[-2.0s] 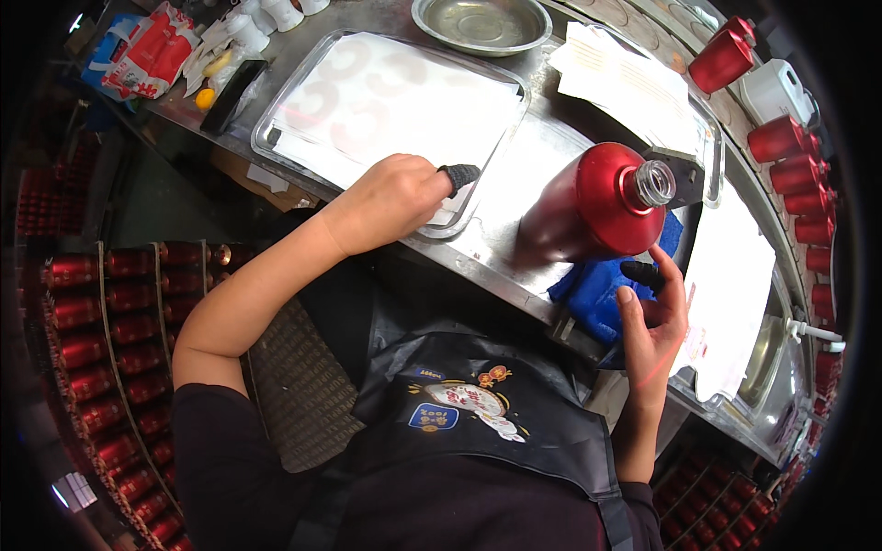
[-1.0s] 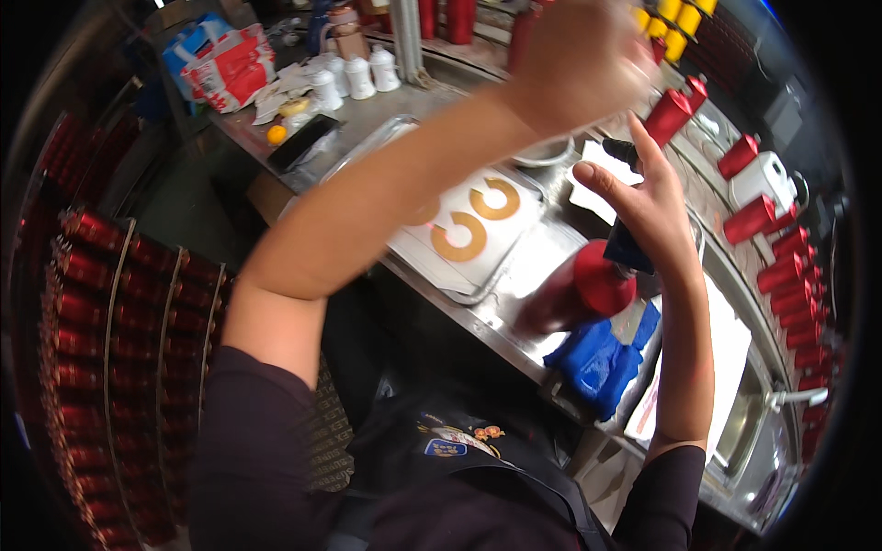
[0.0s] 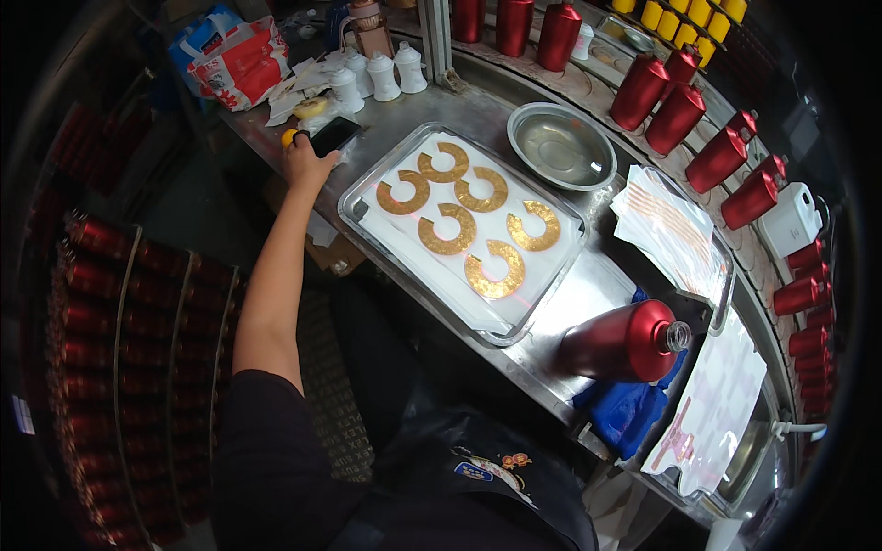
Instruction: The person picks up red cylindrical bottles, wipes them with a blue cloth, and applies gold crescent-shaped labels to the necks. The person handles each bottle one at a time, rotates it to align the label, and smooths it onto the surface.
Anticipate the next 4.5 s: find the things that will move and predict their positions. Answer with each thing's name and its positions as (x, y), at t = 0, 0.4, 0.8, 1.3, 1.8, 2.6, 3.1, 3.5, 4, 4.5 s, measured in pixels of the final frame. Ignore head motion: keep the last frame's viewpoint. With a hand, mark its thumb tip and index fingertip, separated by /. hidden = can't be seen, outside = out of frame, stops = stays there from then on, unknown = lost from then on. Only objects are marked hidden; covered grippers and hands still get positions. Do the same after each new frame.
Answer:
white cover sheet: (725, 534) outside outside hidden hidden hidden hidden hidden hidden hidden
gold crescent label: (442, 163) (442, 163) (442, 163) (442, 163) (442, 163) (435, 147) (503, 284) (575, 419) (643, 355) (638, 368)
dark blue squeegee card: hidden hidden outside (706, 523) (709, 441) (682, 461) (515, 437) (580, 479) (671, 387) (650, 399)
left hand: (335, 153)/(305, 139) (311, 143)/(283, 134) (306, 129)/(275, 127) (402, 177)/(384, 162) (427, 151)/(400, 129) (418, 129)/(414, 128) (486, 248)/(465, 227) (566, 392)/(564, 341) (613, 355)/(595, 334) (635, 358)/(643, 303)
right hand: (677, 474)/(679, 472) outside outside (735, 518)/(742, 516) (745, 410)/(762, 397) (715, 424)/(731, 407) (513, 375)/(496, 347) (608, 426)/(620, 399) (687, 341)/(695, 301) (659, 366)/(692, 316)

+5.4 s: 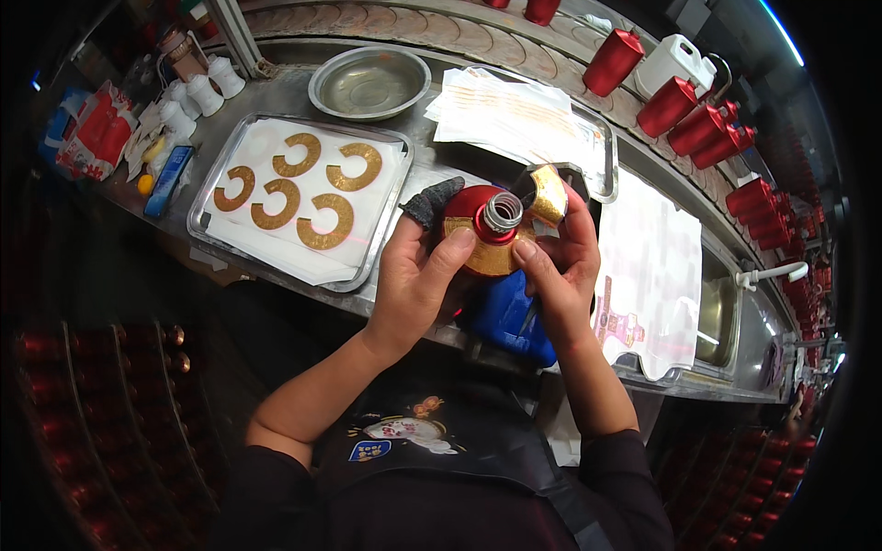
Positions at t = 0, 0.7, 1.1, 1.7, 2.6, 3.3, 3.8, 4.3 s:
red metallic bottle: (482, 234) (478, 235) (479, 236) (477, 239) (487, 230) (475, 234) (468, 237) (466, 249)
gold crescent label: (495, 258) (492, 257) (486, 259) (493, 257) (502, 249) (474, 240) (463, 252) (458, 265)
left hand: (466, 231)/(463, 189) (482, 250)/(463, 190) (474, 236)/(465, 189) (477, 242)/(468, 195) (494, 301)/(471, 244) (498, 275)/(450, 200) (479, 304)/(454, 191) (466, 309)/(472, 192)
right hand: (516, 243)/(542, 180) (510, 241)/(535, 176) (502, 248)/(535, 177) (516, 240)/(532, 179) (514, 237)/(545, 169) (510, 217)/(517, 165) (507, 232)/(530, 156) (516, 235)/(538, 169)

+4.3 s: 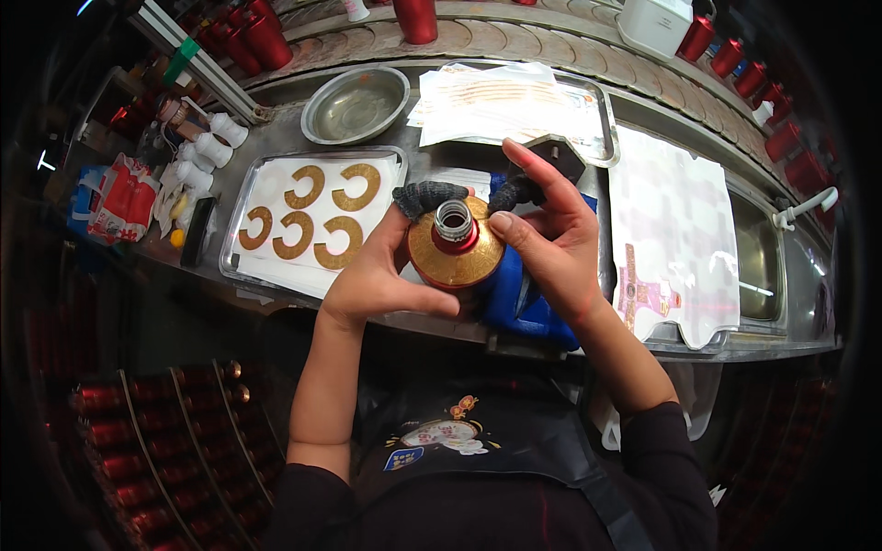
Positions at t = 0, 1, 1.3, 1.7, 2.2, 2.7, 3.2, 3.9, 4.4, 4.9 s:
red metallic bottle: (455, 245) (449, 249) (449, 249) (451, 250) (455, 246) (458, 248) (467, 248) (476, 241) (470, 242) (479, 237)
gold crescent label: (456, 262) (464, 270) (465, 273) (467, 275) (471, 261) (472, 264) (476, 261) (487, 251) (462, 243) (472, 240)
dark blue squeegee card: hidden (526, 316) (519, 316) (527, 316) (560, 222) (536, 211) (494, 305) (478, 314) (499, 275) (495, 270)
left hand: (461, 304)/(453, 189) (454, 273)/(455, 205) (454, 272)/(454, 206) (457, 271)/(454, 204) (465, 270)/(454, 198) (475, 278)/(462, 203) (488, 301)/(461, 209) (512, 263)/(448, 204) (499, 277)/(450, 198) (509, 276)/(455, 198)
right hand: (498, 222)/(509, 150) (484, 259)/(483, 214) (475, 252)/(478, 213) (480, 260)/(484, 210) (563, 200)/(554, 179) (517, 208)/(527, 175) (515, 305)/(503, 295) (503, 300)/(483, 294) (504, 277)/(491, 265) (497, 275)/(489, 260)

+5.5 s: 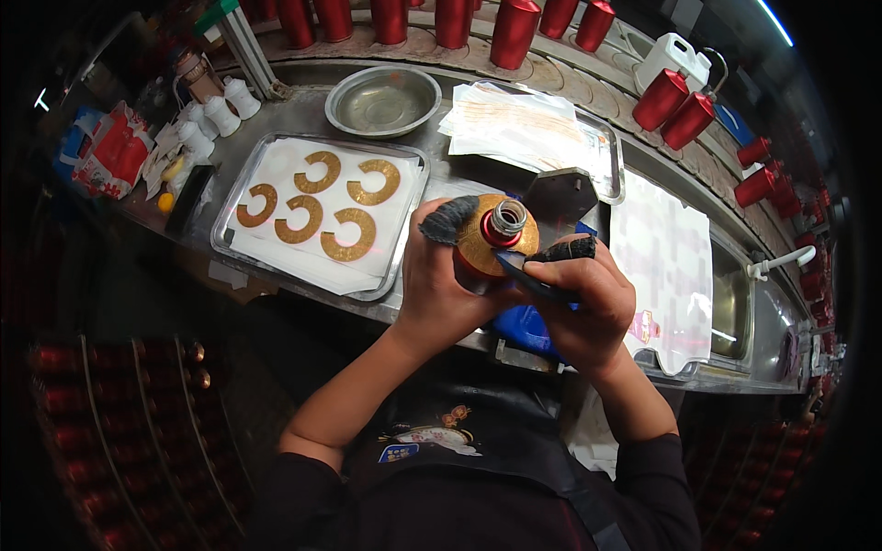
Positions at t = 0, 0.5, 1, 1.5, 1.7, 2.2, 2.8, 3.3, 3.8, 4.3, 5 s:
red metallic bottle: (492, 244) (500, 235) (494, 236) (482, 229) (476, 228) (475, 226) (474, 245) (478, 247) (507, 248) (548, 276) (547, 272)
gold crescent label: (485, 251) (489, 250) (473, 265) (469, 266) (472, 268) (483, 273) (488, 264) (485, 244) (505, 190) (537, 214) (542, 227)
dark blue squeegee card: (531, 280) (503, 303) (546, 226) (549, 228) (533, 201) (486, 151) (557, 239) (510, 285) (569, 349) (575, 361) (582, 376)
left hand: (516, 287)/(480, 206) (522, 273)/(468, 209) (497, 293)/(465, 207) (488, 312)/(455, 196) (487, 300)/(464, 203) (482, 308)/(447, 189) (501, 302)/(472, 215) (506, 287)/(466, 228) (531, 269)/(472, 200) (568, 266)/(503, 232) (441, 117)/(419, 108)
right hand: (529, 286)/(531, 270) (522, 305)/(519, 297) (535, 224)/(544, 209) (528, 211)/(538, 196) (518, 198)/(529, 183) (470, 172)/(468, 154) (546, 246)/(546, 230) (510, 304)/(494, 297) (543, 353)/(563, 308) (528, 360)/(564, 296) (585, 345)/(586, 303)

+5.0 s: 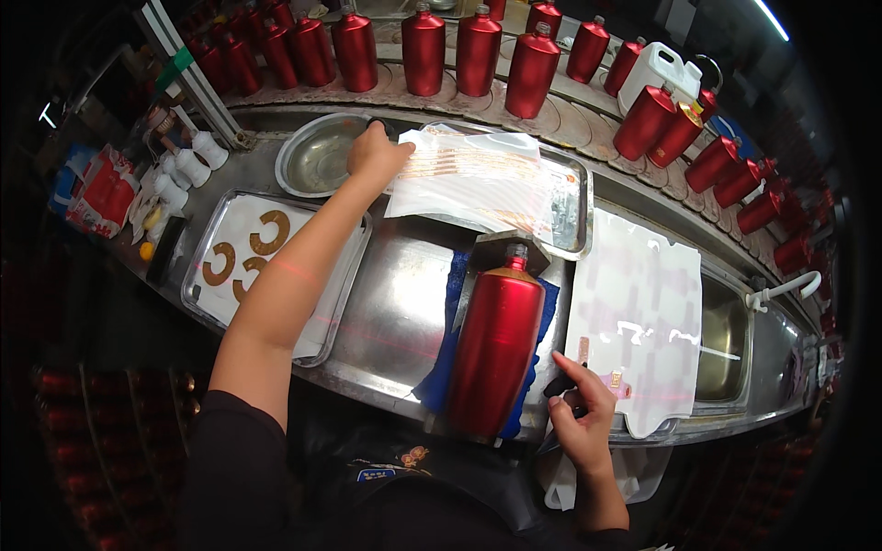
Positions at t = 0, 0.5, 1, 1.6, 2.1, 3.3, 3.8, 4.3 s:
dark blue squeegee card: (551, 438) (566, 426) (666, 346) (537, 453) (548, 462) hidden (553, 475) (553, 475)
thin gold strip label: hidden hidden (620, 300) (491, 400) (499, 403) (515, 414) stops
left hand: (404, 146)/(381, 137) (406, 135)/(396, 116) (632, 244)/(622, 204) (455, 392)/(444, 354) (475, 404)/(459, 329) (488, 407)/(463, 336) (470, 399)/(453, 330) (477, 404)/(454, 326)
right hand: (557, 404)/(560, 358) (574, 387)/(577, 343) (638, 284)/(634, 266) (523, 410)/(528, 415) (536, 409)/(541, 413) unknown

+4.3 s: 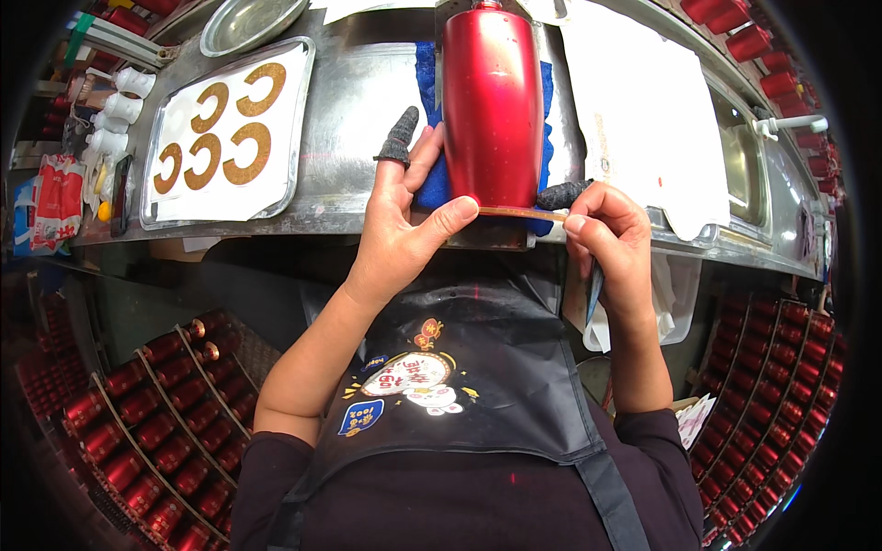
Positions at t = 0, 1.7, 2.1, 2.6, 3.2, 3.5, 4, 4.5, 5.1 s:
dark blue squeegee card: (594, 292) (585, 289) (584, 284) (575, 280) (587, 291) (583, 283) (583, 291) (573, 282) (579, 292)
left hand: (474, 203)/(424, 124) (477, 248)/(453, 187) (466, 248)/(461, 216) (499, 234)/(484, 223) (458, 242)/(461, 206) (476, 230)/(499, 210) (468, 245)/(455, 196) (498, 223)/(509, 208) (465, 243)/(471, 210)
right hand: (570, 220)/(576, 230) (564, 213)/(570, 225) (561, 208)/(567, 220) (550, 210)/(556, 216) (560, 217)/(567, 224) (552, 213)/(559, 219) (553, 217)/(559, 224) (543, 209)/(549, 213) (549, 216)/(555, 223)

